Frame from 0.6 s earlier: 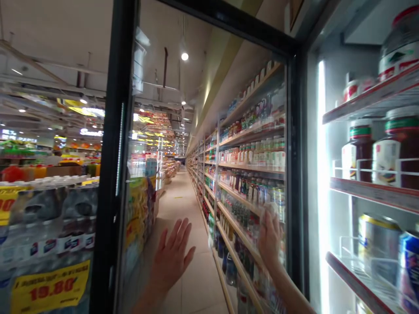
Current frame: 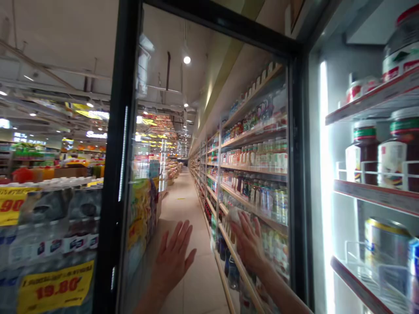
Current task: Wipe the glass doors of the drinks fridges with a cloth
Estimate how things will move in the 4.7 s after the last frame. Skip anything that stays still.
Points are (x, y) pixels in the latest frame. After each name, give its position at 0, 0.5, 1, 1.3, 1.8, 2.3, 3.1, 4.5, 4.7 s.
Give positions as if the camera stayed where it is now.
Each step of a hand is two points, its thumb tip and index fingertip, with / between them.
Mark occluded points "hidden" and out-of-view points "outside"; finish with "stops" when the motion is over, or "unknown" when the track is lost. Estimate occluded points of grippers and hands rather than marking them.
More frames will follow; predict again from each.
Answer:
white cloth: (236, 218) (287, 215) (280, 196) (284, 177) (276, 168) (235, 155) (237, 134) (195, 172) (146, 128)
left hand: (195, 247)/(192, 227) (196, 247)/(193, 227) (196, 246)/(193, 226) (196, 248)/(192, 227) (195, 248)/(193, 228) (193, 247)/(193, 228) (196, 249)/(194, 229) (195, 177)/(195, 160) (171, 156)/(167, 138)
right hand: (244, 230)/(235, 217) (275, 226)/(278, 211) (276, 209)/(277, 195) (275, 190)/(276, 177) (272, 177)/(271, 166) (243, 172)/(237, 160) (234, 154)/(230, 141) (225, 178)/(223, 159) (233, 178)/(231, 163)

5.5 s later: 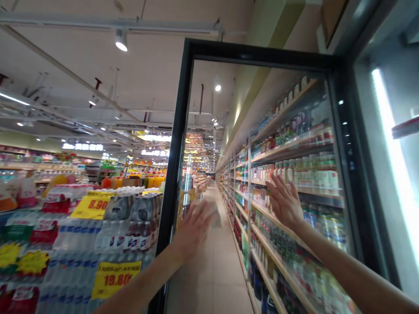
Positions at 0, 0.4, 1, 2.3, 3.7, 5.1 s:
white cloth: (211, 212) (248, 231) (243, 183) (215, 169) (241, 201) (212, 183)
left hand: (203, 230)/(215, 216) (240, 239)/(253, 230) (247, 205)/(253, 194) (218, 183)/(224, 174) (233, 204)/(243, 196) (216, 204)/(223, 192)

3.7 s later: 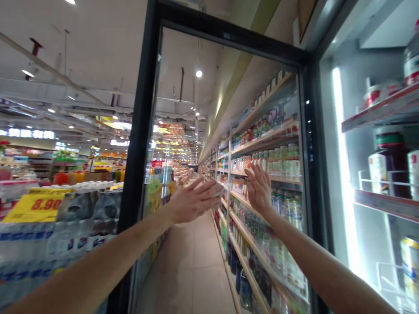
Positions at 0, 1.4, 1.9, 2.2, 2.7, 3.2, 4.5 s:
white cloth: (215, 192) (185, 174) (213, 193) (212, 174) (231, 207) (230, 176) (213, 164)
left hand: (206, 195)/(217, 186) (189, 196)/(196, 183) (205, 196)/(215, 187) (212, 189)/(218, 179) (225, 211)/(235, 206) (233, 201)/(241, 194) (211, 188)/(199, 158)
right hand: (249, 183)/(244, 170) (250, 183)/(245, 171) (250, 182)/(245, 171) (250, 182)/(245, 170) (251, 183)/(245, 170) (253, 183)/(249, 168) (216, 175)/(212, 162)

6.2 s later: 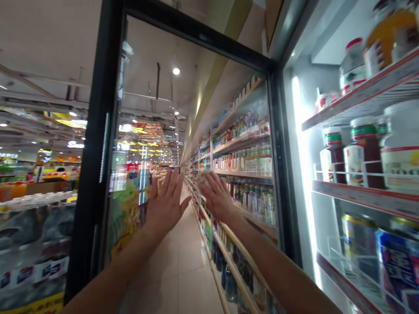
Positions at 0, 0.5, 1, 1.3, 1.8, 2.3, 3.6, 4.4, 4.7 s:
white cloth: (204, 180) (204, 195) (205, 209) (248, 198) (237, 206) (241, 225) (263, 240) (220, 239) (269, 219)
right hand: (210, 193)/(201, 182) (214, 208)/(206, 197) (215, 222)/(204, 212) (242, 209)/(242, 195) (232, 223)/(228, 209) (238, 241)/(236, 226) (251, 254)/(248, 238) (230, 253)/(219, 243) (262, 227)/(263, 212)

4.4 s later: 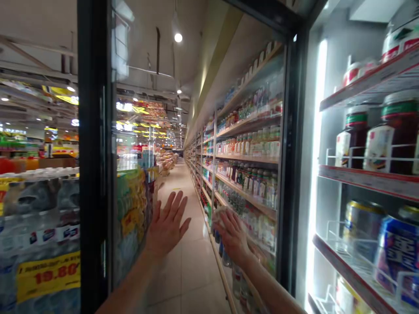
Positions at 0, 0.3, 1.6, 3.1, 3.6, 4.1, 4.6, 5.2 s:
white cloth: (220, 217) (270, 202) (228, 189) (177, 186) (234, 147) (275, 157) (253, 144) (223, 126)
left hand: (190, 217)/(187, 198) (190, 217)/(187, 198) (188, 217)/(187, 198) (143, 224)/(144, 206) (169, 189)/(165, 170) stops
right hand: (229, 230)/(219, 221) (263, 209)/(265, 195) (224, 207)/(223, 193) (188, 198)/(172, 190) (228, 163)/(225, 147) (262, 162)/(265, 148) unknown

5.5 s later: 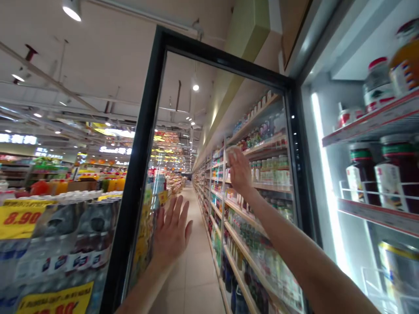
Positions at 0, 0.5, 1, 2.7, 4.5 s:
white cloth: (234, 154) (236, 150) (202, 200) (177, 235) hidden
left hand: (189, 220)/(188, 202) (187, 223)/(189, 206) (212, 217)/(212, 199) (172, 267)/(184, 247) unknown
right hand: (229, 170)/(222, 157) (230, 169)/(223, 154) (223, 206)/(221, 186) (227, 210)/(227, 189) unknown

